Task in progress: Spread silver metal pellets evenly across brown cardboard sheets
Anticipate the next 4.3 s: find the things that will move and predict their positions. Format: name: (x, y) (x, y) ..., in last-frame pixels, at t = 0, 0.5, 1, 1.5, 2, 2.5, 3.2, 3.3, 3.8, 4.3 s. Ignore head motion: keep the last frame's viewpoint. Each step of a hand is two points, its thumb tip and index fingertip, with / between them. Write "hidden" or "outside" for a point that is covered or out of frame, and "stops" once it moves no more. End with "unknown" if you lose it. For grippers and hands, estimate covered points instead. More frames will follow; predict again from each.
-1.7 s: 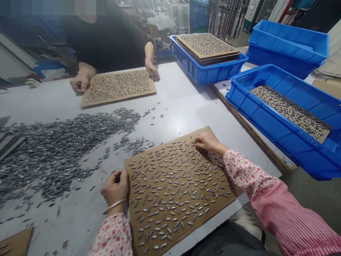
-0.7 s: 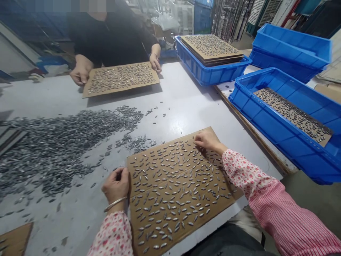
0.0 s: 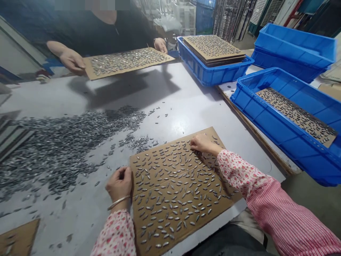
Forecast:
pinch of silver metal pellets: hidden hidden hidden hidden hidden hidden hidden (141, 144) (154, 142) (155, 133)
right hand: (191, 147)/(193, 148) (190, 144)/(189, 145) (199, 142)/(199, 143) (193, 144)/(194, 145) (193, 140)/(194, 141) (193, 139)/(193, 140) (192, 139)/(196, 140) (192, 139)/(195, 140) (156, 143)/(156, 137) (157, 137)/(154, 135)

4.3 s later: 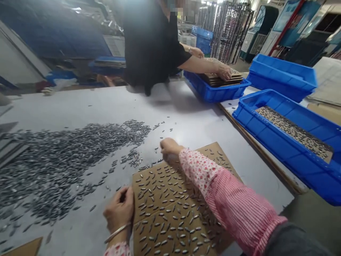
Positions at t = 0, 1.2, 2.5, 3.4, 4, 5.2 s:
pinch of silver metal pellets: (162, 149) (214, 142) (205, 151) (202, 151) (196, 156) (188, 156)
right hand: (162, 153)/(159, 150) (213, 143)/(211, 143) (204, 151)/(203, 151) (201, 150)/(202, 151) (194, 154)/(194, 154) (186, 154)/(186, 154)

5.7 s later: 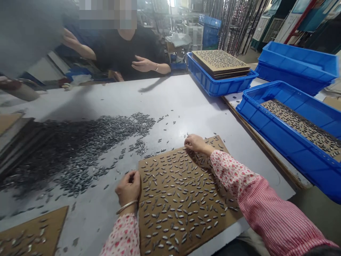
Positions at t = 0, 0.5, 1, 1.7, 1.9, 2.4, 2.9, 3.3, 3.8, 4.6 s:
pinch of silver metal pellets: (186, 146) (192, 148) (186, 148) (207, 148) (206, 147) hidden hidden hidden hidden hidden
right hand: (185, 145)/(186, 146) (192, 148)/(193, 150) (185, 149)/(187, 151) (208, 149)/(207, 149) (207, 148)/(207, 148) (207, 145)/(207, 146) (205, 146)/(206, 147) (209, 144)/(209, 145) (210, 151)/(211, 153) (214, 154)/(215, 154)

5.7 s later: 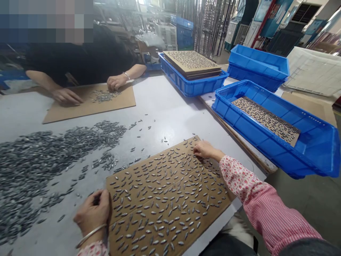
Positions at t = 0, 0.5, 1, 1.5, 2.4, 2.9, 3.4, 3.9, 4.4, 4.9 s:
right hand: (195, 154)/(195, 154) (192, 150)/(193, 150) (195, 144)/(195, 145) (198, 150)/(198, 151) (193, 148)/(193, 149) (201, 143)/(200, 143) (200, 145)/(200, 147) (201, 146)/(201, 147) (198, 147)/(199, 147) (196, 141)/(195, 140)

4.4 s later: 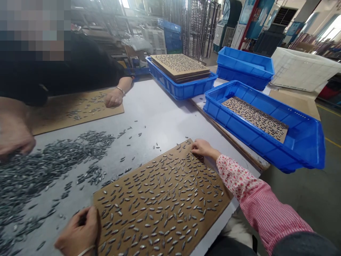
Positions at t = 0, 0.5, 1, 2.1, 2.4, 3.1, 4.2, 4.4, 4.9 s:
right hand: (192, 150)/(193, 151) (190, 144)/(189, 144) (190, 143)/(189, 143) (189, 145)/(188, 146) (185, 148)/(186, 148) (187, 148)/(187, 148) (181, 149)/(181, 148) (179, 149)/(180, 149) (183, 146)/(182, 146)

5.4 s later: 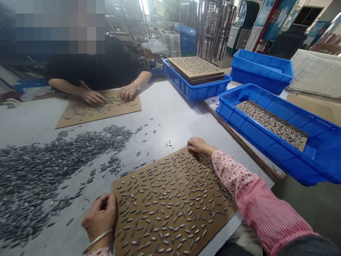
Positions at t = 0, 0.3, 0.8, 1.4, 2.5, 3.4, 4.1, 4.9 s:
silver metal pellet: hidden hidden hidden hidden hidden hidden (164, 145) (192, 146)
right hand: (188, 147)/(189, 147) (187, 154)/(187, 155) (189, 144)/(189, 144) (193, 144)/(193, 145) (204, 142)/(203, 142) (187, 149)/(185, 150) (168, 147)/(166, 147) (195, 147)/(192, 147)

